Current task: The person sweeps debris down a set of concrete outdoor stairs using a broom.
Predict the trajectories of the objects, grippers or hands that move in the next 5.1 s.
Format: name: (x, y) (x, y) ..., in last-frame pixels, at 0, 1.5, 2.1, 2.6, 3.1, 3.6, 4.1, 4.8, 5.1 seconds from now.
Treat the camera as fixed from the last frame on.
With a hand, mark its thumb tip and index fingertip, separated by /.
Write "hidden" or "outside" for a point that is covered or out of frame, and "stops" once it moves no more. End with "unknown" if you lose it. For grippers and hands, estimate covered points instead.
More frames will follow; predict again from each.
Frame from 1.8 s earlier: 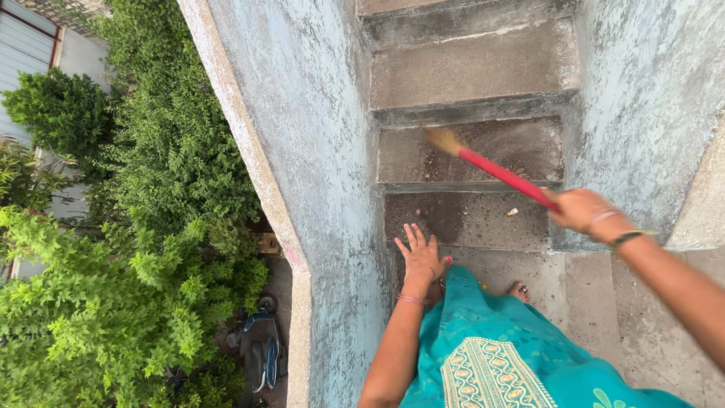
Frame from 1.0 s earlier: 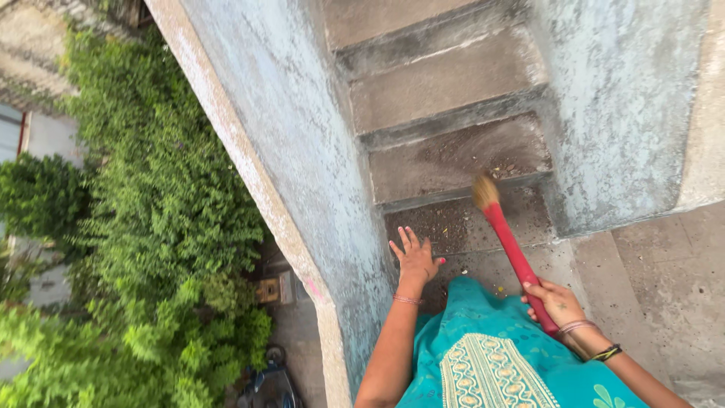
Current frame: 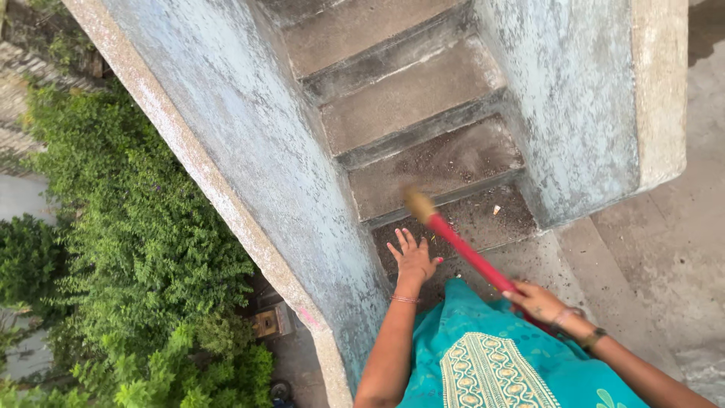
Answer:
red-handled grass broom: (462, 247) (501, 255) (574, 316) (724, 339) (566, 292) (441, 262) (396, 257) (385, 233) (398, 223)
left hand: (441, 261)/(422, 238) (464, 258)/(446, 260) (379, 215)/(383, 210) (393, 214)/(361, 198) (396, 293)/(385, 265) (372, 307)/(357, 277) (373, 320)/(365, 286) (371, 331)/(364, 302) (371, 333)/(365, 308)
right hand: (506, 292)/(506, 293) (576, 297)/(562, 288) (645, 384)/(643, 364) outside (644, 402)/(634, 401) (464, 303)/(470, 306) (405, 294)/(408, 297) (397, 267)/(398, 267) (403, 251)/(405, 254)

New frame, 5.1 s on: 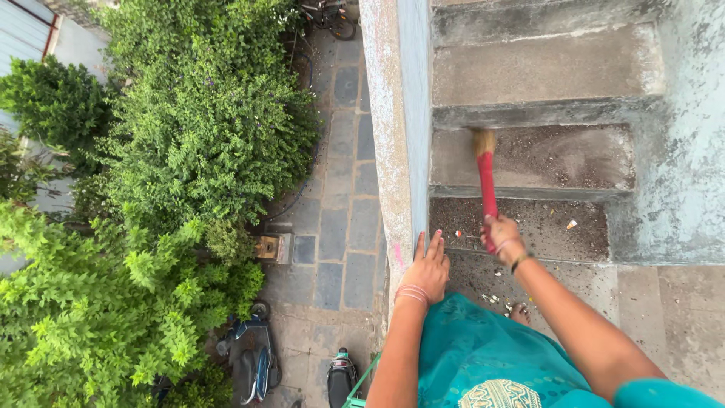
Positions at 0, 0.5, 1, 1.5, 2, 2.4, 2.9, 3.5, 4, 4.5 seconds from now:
red-handled grass broom: (487, 187) (480, 185) (462, 186) (468, 195) (476, 200) (510, 203) (510, 219) (500, 204) (469, 191) (463, 194)
right hand: (483, 216)/(481, 220) (477, 220)/(475, 222) (471, 222)/(471, 223) (484, 234)/(483, 230) (489, 243)/(488, 237) (508, 249)/(508, 257) (510, 260)/(510, 262) (507, 250)/(504, 251) (482, 226)/(482, 225) (481, 227)/(480, 223)

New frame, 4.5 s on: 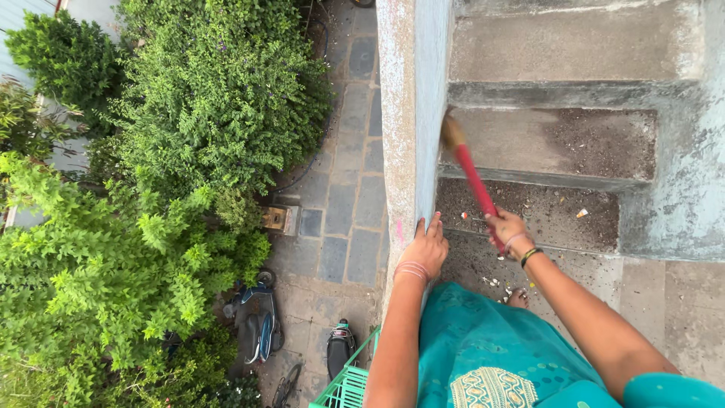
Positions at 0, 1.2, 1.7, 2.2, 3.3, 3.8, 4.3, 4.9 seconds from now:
red-handled grass broom: (473, 179) (476, 177) (533, 178) (590, 169) (533, 176) (499, 192) (497, 212) (546, 221)
left hand: (438, 256)/(439, 237) (435, 255)/(435, 241) (436, 254)/(436, 238) (433, 253)/(434, 239) (429, 260)/(430, 247) (428, 261)/(427, 247) (426, 257)/(427, 245) (424, 253)/(425, 242)
right hand: (489, 215)/(488, 210) (483, 218)/(485, 209) (520, 214)/(520, 213) (584, 197)/(581, 196) (550, 211)/(547, 210) (520, 229)/(517, 217) (533, 258)/(535, 254) (571, 263)/(567, 256)

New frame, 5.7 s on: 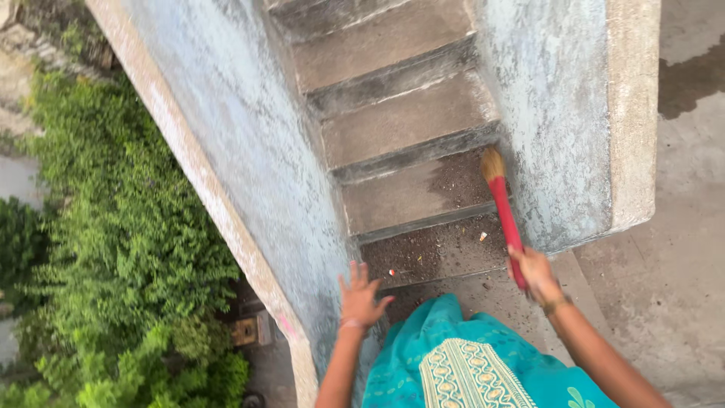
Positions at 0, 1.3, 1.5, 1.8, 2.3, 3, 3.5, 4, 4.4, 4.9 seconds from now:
red-handled grass broom: (505, 215) (481, 195) (483, 195) (496, 283) (493, 221) (521, 236) (524, 236) (489, 211) (489, 186) (481, 181)
left hand: (392, 300)/(379, 280) (409, 269)/(402, 255) (411, 271)/(405, 256) (415, 273)/(409, 259) (426, 270)/(422, 254) (432, 262)/(425, 248) (449, 260)/(441, 246) (456, 264)/(447, 250) (454, 265)/(440, 242) (464, 279)/(447, 260)
right hand: (509, 246)/(508, 257) (480, 225)/(475, 227) (482, 220)/(479, 227) (500, 301)/(494, 306) (497, 279)/(508, 266) (523, 305)/(536, 290) (534, 305)/(541, 285) (516, 271)/(523, 252) (504, 237)/(512, 236) (517, 231)/(517, 215)

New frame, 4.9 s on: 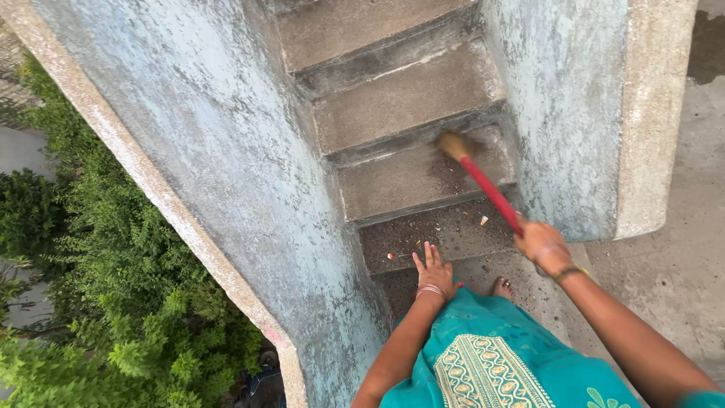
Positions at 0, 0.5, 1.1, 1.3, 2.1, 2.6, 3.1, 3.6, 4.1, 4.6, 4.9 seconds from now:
red-handled grass broom: (483, 184) (486, 187) (522, 188) (497, 209) (526, 195) (528, 208) (531, 219) (515, 215) (500, 180) (469, 176) (505, 173)
left hand: (462, 286)/(445, 264) (456, 251)/(440, 229) (467, 267)/(450, 245) (466, 266)/(450, 245) (464, 268)/(450, 248) (462, 265)/(448, 247) (464, 263)/(450, 244) (463, 263)/(449, 246) (463, 261)/(449, 241) (461, 262)/(444, 249) (456, 262)/(440, 248)
right hand: (519, 240)/(520, 221) (523, 243)/(526, 229) (530, 246)/(542, 230) (535, 263)/(534, 246) (549, 260)/(555, 244) (549, 274)/(554, 256) (552, 287)/(557, 267) (566, 282)/(566, 254) (552, 237)/(546, 214) (518, 219)/(514, 202) (519, 219)/(525, 210)

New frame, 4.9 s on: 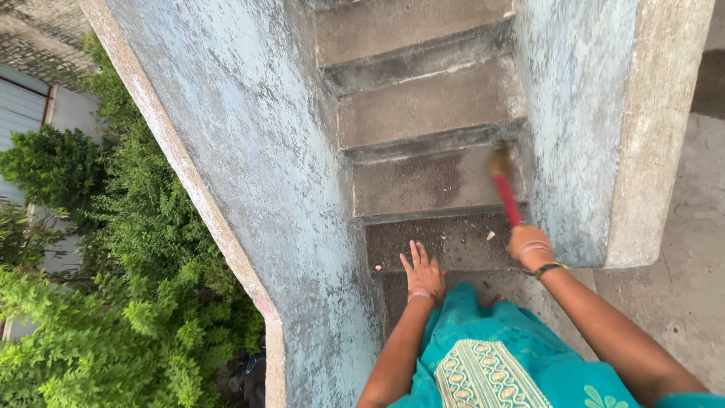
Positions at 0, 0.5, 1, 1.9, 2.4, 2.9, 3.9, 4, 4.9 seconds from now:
red-handled grass broom: (505, 193) (507, 200) (527, 209) (502, 206) (513, 201) (507, 200) (516, 253) (490, 220) (423, 169)
left hand: (444, 273)/(432, 257) (435, 274)/(426, 260) (431, 274)/(422, 259) (434, 277)/(425, 262) (435, 277)/(426, 265) (440, 278)/(429, 266) (439, 283)/(427, 273) (439, 284)/(426, 273) (425, 308)/(412, 298)
right hand: (513, 240)/(521, 232) (510, 246)/(514, 246) (523, 259)/(533, 252) (514, 261)/(527, 242) (511, 248)/(523, 243) (519, 252)/(527, 249) (547, 305)/(550, 306) (529, 277)/(534, 268) (466, 195)/(464, 180)

